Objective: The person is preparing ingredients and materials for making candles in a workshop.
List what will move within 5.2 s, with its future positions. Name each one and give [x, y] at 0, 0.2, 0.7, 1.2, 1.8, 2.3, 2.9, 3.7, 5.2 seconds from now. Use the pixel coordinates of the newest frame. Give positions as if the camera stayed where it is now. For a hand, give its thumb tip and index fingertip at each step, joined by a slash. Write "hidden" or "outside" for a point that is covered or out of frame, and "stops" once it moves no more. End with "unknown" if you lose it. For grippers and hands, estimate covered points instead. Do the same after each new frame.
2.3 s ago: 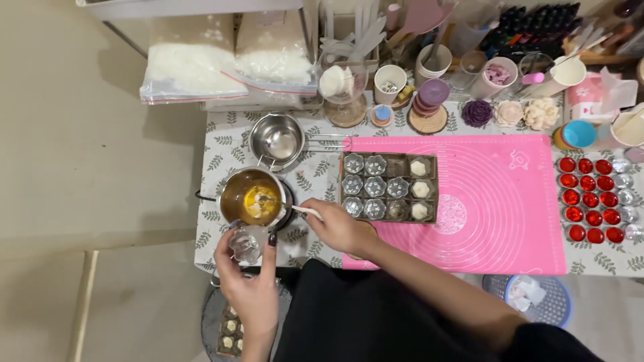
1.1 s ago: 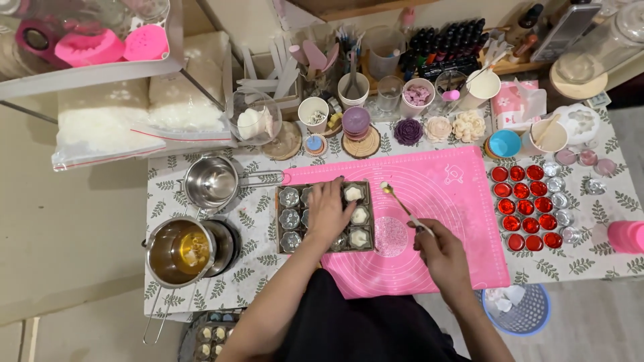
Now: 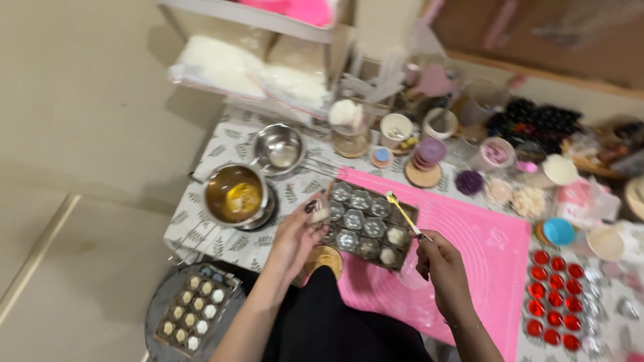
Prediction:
glass cup with cream wax: [319, 210] [289, 213] [272, 225] [261, 213] [268, 216] [365, 192] [464, 177] [483, 182] [260, 200]
small gold spoon with white handle: [409, 218] [349, 211] [364, 208] [343, 226] [331, 224] stops
white paper tissue: [602, 203] [602, 203] [602, 203] [602, 203] [602, 203] [602, 203] [640, 160] [497, 191] [265, 217]
left hand: [307, 212]/[318, 197] [282, 224]/[293, 202] [276, 241]/[270, 209] [261, 231]/[262, 194] [268, 234]/[273, 199] [371, 214]/[372, 173] [485, 198]/[474, 156] [506, 204]/[484, 165] [218, 184]/[257, 175]
right hand: [424, 240]/[411, 237] [368, 231]/[356, 227] [373, 223]/[369, 216] [356, 239]/[352, 243] [376, 249]/[380, 249] outside outside [513, 191]/[498, 169] [277, 184]/[254, 180]

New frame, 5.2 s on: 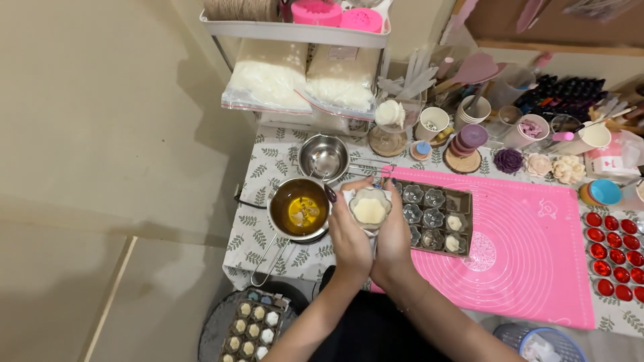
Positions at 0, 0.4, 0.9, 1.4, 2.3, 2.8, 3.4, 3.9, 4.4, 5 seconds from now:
glass cup with cream wax: [369, 208] [361, 213] [405, 244] [415, 225] [415, 209] [396, 196] [350, 224] [356, 247] [329, 243] [293, 209]
small gold spoon with white handle: [399, 231] [399, 231] [399, 231] [399, 231] [399, 231] [399, 231] [399, 231] [399, 231] [392, 228] [392, 205]
white paper tissue: [368, 225] [353, 242] [382, 242] [408, 241] [419, 229] [410, 211] [471, 203] [368, 252] [333, 271] [293, 238]
left hand: [338, 195]/[366, 183] [337, 194]/[363, 197] [392, 229]/[403, 241] [406, 220]/[419, 238] [403, 195]/[390, 175] [368, 196]/[385, 177] [337, 211]/[357, 215] [338, 233]/[364, 226] [306, 234]/[337, 232] [275, 194]/[296, 197]
right hand: [392, 190]/[363, 189] [363, 234]/[363, 190] [402, 264]/[403, 231] [419, 223]/[428, 208] [424, 185]/[408, 195] [439, 205]/[419, 189] [486, 202]/[485, 189] [439, 249]/[422, 240] [399, 248]/[399, 239] [408, 219]/[408, 208]

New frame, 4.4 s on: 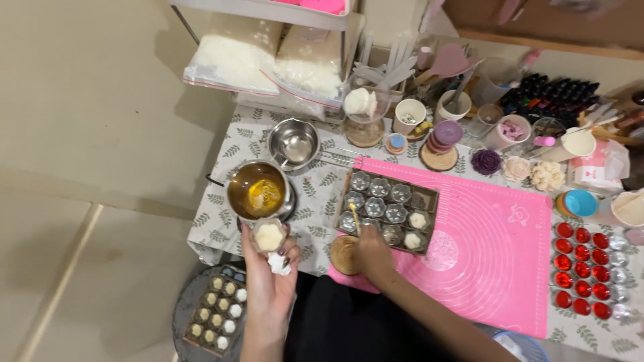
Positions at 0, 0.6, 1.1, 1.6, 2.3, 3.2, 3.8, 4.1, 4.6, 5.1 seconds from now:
glass cup with cream wax: [269, 236] [238, 200] [224, 192] [227, 190] [223, 192] [221, 183] [227, 187] [233, 195] [235, 184] [240, 192]
small gold spoon with white handle: [357, 224] [342, 203] [248, 200] [244, 203] [230, 197] [232, 194] [232, 186] [240, 194] [228, 183] [239, 190]
white paper tissue: [279, 263] [233, 226] [221, 216] [228, 214] hidden [226, 204] [230, 206] [232, 207] stops
left hand: [246, 226]/[278, 227] [220, 184]/[242, 188] [202, 181]/[229, 182] [206, 182]/[221, 184] [206, 186]/[211, 192] [205, 173]/[220, 170] [207, 180]/[217, 170] [220, 177]/[230, 180] [217, 172]/[238, 173] [224, 173]/[243, 172]
right hand: [361, 245]/[363, 236] [356, 220]/[358, 208] [263, 224]/[264, 212] [253, 233]/[255, 216] [240, 213]/[245, 214] [252, 224]/[249, 210] [254, 211]/[251, 196] [247, 207]/[252, 213] [256, 220]/[246, 201] [261, 207]/[259, 201]

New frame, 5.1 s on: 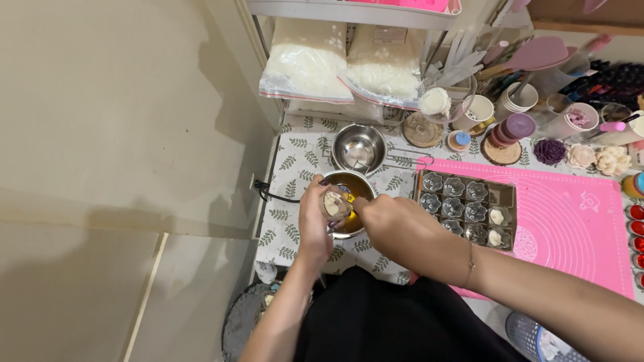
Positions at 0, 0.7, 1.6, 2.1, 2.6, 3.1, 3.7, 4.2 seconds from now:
glass cup with cream wax: [335, 204] [334, 188] [329, 193] [340, 197] [337, 206] [332, 188] [334, 193] [335, 186]
small gold spoon with white handle: [347, 203] [348, 194] [344, 196] [352, 197] [347, 201] [348, 187] stops
left hand: [320, 185]/[333, 182] [313, 176]/[334, 178] [317, 173]/[332, 182] [327, 177]/[344, 191] [333, 182]/[340, 203] [320, 174]/[333, 181] [318, 174]/[336, 185] [318, 177]/[334, 179]
right hand: [376, 221]/[370, 214] [382, 232]/[370, 206] [380, 223]/[365, 193] [389, 215]/[375, 184] [372, 209]/[364, 197] [383, 216]/[368, 185] [378, 211]/[370, 199] [381, 219]/[373, 198]

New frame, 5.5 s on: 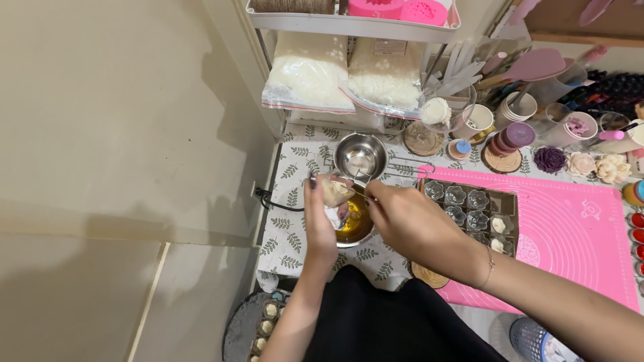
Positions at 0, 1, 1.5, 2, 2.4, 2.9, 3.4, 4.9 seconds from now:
glass cup with cream wax: [335, 190] [329, 199] [337, 204] [335, 192] [336, 200] [340, 198] [342, 208] [346, 204]
small gold spoon with white handle: [358, 193] [346, 203] [353, 202] [352, 203] [355, 203] [354, 208] [360, 206] [362, 203]
white paper tissue: [333, 216] hidden hidden hidden hidden hidden [337, 234] hidden
left hand: [315, 183]/[332, 176] [310, 184]/[331, 191] [320, 179]/[340, 192] [312, 186]/[336, 180] [312, 183]/[337, 188] [319, 188]/[345, 191] [327, 190]/[350, 201] [332, 185]/[352, 199]
right hand: [370, 206]/[371, 199] [383, 229]/[369, 203] [375, 217]/[376, 218] [379, 238]/[372, 204] [385, 231]/[372, 198] [379, 239]/[372, 210] [393, 240]/[377, 204] [396, 234]/[380, 200]

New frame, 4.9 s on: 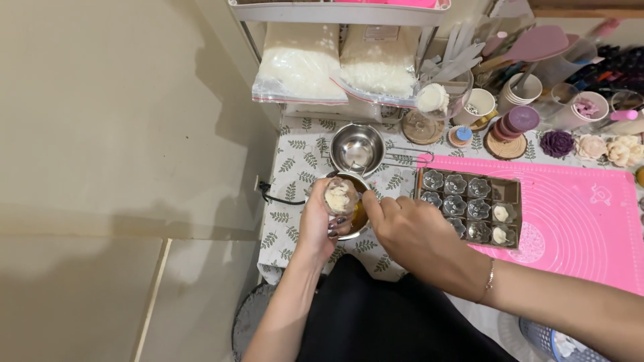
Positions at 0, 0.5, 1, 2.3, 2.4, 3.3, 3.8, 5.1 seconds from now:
glass cup with cream wax: [340, 197] [338, 192] [332, 191] [335, 209] [336, 213] [333, 195] [340, 198] [353, 204]
small gold spoon with white handle: [356, 196] [357, 194] [355, 196] [348, 199] [347, 199] [349, 183] [356, 185] [367, 197]
left hand: [326, 179]/[346, 192] [313, 177]/[350, 187] [303, 174]/[342, 184] [322, 187]/[336, 200] [327, 186]/[344, 195] [324, 177]/[335, 192] [330, 179]/[343, 192] [344, 182]/[329, 192]
right hand: [392, 225]/[374, 191] [392, 220]/[374, 189] [395, 226]/[368, 193] [385, 205]/[372, 192] [378, 205]/[361, 196] [363, 187]/[362, 184] [366, 187]/[366, 183] [395, 206]/[387, 201]

